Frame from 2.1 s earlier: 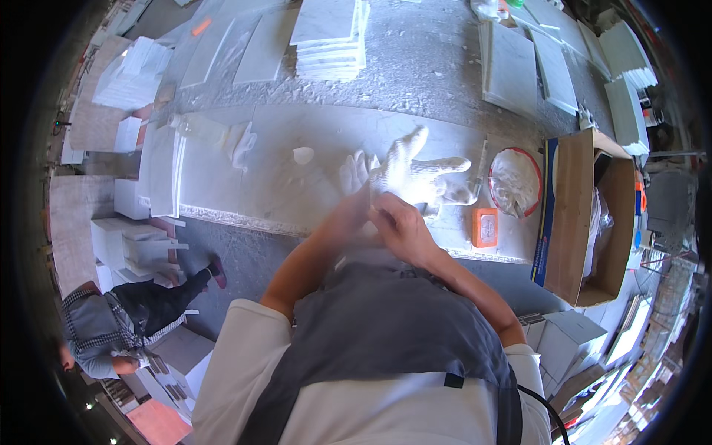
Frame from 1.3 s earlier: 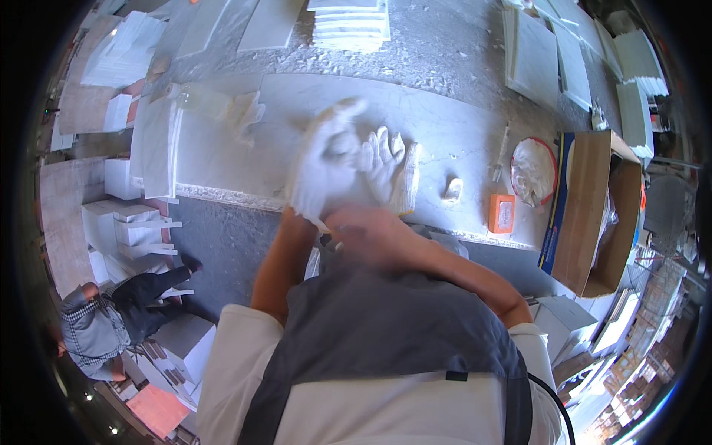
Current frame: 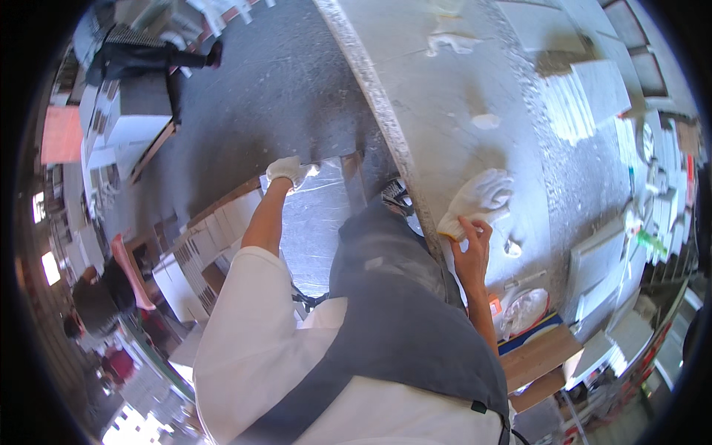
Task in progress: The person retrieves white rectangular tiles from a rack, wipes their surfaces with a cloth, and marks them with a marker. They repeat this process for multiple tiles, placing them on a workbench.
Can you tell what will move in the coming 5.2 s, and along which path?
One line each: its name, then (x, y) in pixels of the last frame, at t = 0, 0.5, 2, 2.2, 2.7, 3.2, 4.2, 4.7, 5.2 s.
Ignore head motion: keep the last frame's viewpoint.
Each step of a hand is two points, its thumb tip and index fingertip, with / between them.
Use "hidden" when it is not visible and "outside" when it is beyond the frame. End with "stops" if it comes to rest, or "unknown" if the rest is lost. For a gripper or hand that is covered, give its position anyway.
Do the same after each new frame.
white knit work glove: (476, 204) (476, 206) (247, 61) (262, 35) (171, 39) (157, 69) (94, 145) (82, 178) (80, 201)
left hand: (316, 169)/(298, 166) (312, 185)/(296, 182) (246, 82)/(257, 80) (244, 47)/(253, 53) (152, 59)/(155, 50) (153, 79)/(130, 85) (112, 139)/(115, 140) (92, 166)/(104, 173) (90, 192)/(97, 194)
right hand: (451, 241)/(460, 218) (468, 240)/(466, 223) (323, 103)/(308, 88) (316, 71)/(305, 59) (208, 27)/(202, 19) (180, 57)/(183, 53) (127, 130)/(126, 132) (110, 168)/(108, 170) (100, 190)/(100, 193)

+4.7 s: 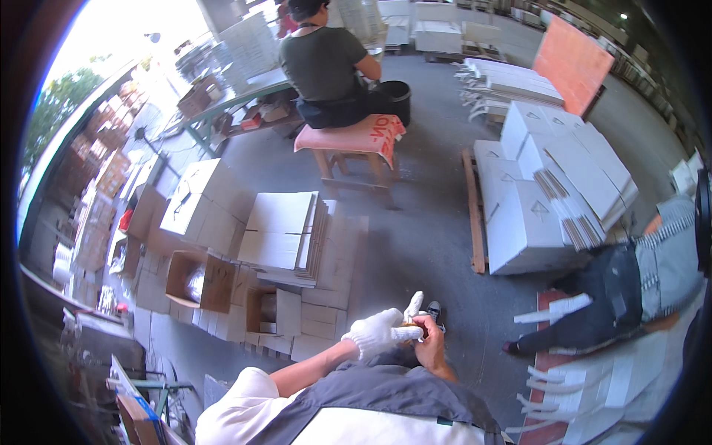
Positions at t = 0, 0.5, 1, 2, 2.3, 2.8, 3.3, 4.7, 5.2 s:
white knit work glove: (413, 314) (421, 222) (404, 148) (396, 115) (395, 115) (400, 115) (406, 124) (429, 204) (398, 248)
left hand: (421, 332)/(403, 326) (429, 223)/(419, 232) (399, 147)/(395, 151) (399, 110)/(392, 123) (397, 111)/(391, 124) (398, 105)/(394, 120) (401, 118)/(398, 132) (438, 208)/(437, 220) (411, 253)/(412, 262)
right hand: (410, 327)/(412, 320) (425, 233)/(423, 229) (407, 153)/(406, 152) (397, 113)/(395, 118) (396, 114)/(394, 119) (397, 114)/(395, 119) (401, 118)/(400, 124) (440, 199)/(436, 201) (414, 240)/(407, 246)

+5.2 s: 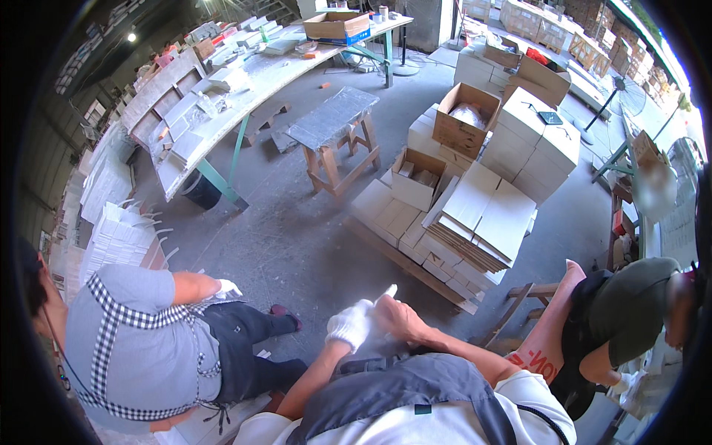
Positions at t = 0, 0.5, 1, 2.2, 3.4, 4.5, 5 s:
white knit work glove: (384, 303) (353, 251) (325, 209) (247, 202) (153, 229) hidden hidden
left hand: (372, 310)/(368, 308) (345, 262)/(339, 253) (315, 237)/(314, 221) (277, 197)/(275, 196) (164, 220)/(166, 222) (125, 232)/(123, 231) (123, 244)/(124, 242)
right hand: (376, 318)/(377, 310) (355, 278)/(349, 274) (326, 225)/(323, 224) (243, 180)/(231, 194) (153, 222)/(151, 232) (136, 250)/(135, 250) (131, 258)/(129, 258)

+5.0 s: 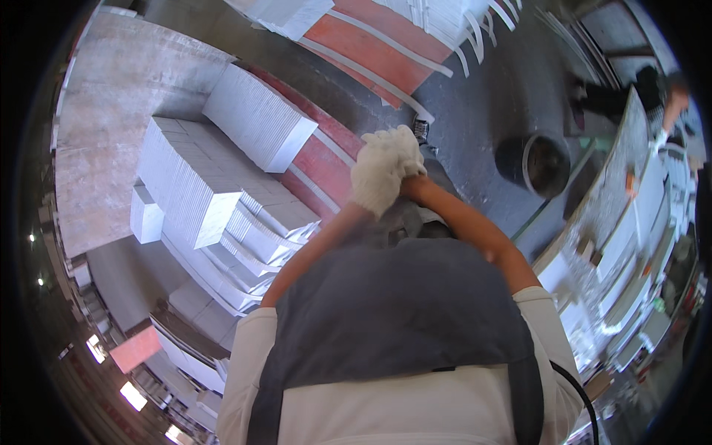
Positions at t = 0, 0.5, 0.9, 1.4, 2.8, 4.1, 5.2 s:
stack of white marble tiles: hidden hidden hidden hidden (309, 16) (310, 15) (326, 26)
left hand: (405, 163)/(411, 159) (441, 61)/(438, 57) (381, 35)/(378, 44) (353, 25)/(358, 35) (280, 25)/(280, 36) (283, 26)/(285, 37) (299, 36)/(304, 37)
right hand: (375, 170)/(374, 147) (416, 97)/(422, 106) (473, 81)/(482, 95) (392, 42)/(402, 56) outside outside (338, 1)/(341, 7)

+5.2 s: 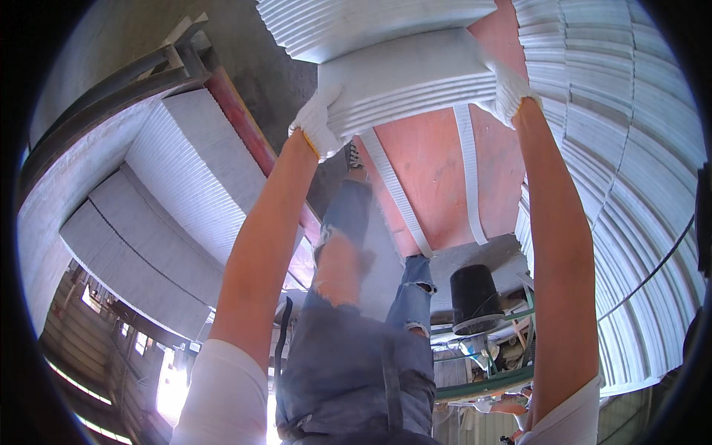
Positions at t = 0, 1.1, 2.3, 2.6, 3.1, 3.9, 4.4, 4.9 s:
stack of white marble tiles: (407, 89) (412, 153) (410, 136) (422, 228) (438, 354) (409, 435) (401, 434) (396, 429)
left hand: (336, 86)/(346, 89) (351, 174)/(333, 141) (370, 161)/(358, 133) (377, 238)/(374, 206) (415, 396)/(408, 372) outside (439, 441)/(451, 428) (428, 430)/(436, 419)
right hand: (482, 56)/(471, 60) (485, 135)/(471, 141) (462, 160)/(467, 134) (472, 251)/(468, 238) (477, 358)/(477, 338) (395, 434)/(400, 421) outside/(385, 428) (375, 444)/(374, 427)

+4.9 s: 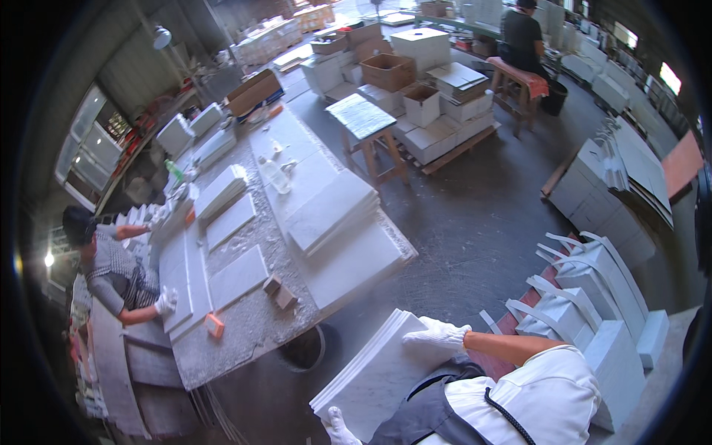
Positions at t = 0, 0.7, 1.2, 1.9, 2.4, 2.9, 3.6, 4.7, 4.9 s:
stack of white marble tiles: (380, 376) (387, 345) (374, 281) (343, 222) (327, 208) (319, 202) (320, 202) (319, 205) (322, 208)
left hand: (335, 397)/(328, 392) (334, 354)/(330, 351) (316, 300)/(321, 303) (284, 263)/(289, 263) (275, 244)/(280, 237) (263, 233)/(280, 226) (261, 224)/(271, 219) (257, 223)/(268, 218) (250, 228)/(269, 220)
right hand: (404, 342)/(407, 331) (447, 315)/(444, 312) (433, 228)/(426, 247) (393, 169)/(383, 176) (355, 173)/(356, 173) (362, 145)/(349, 163) (350, 155)/(341, 171) (350, 161)/(340, 174) (351, 162)/(341, 174)

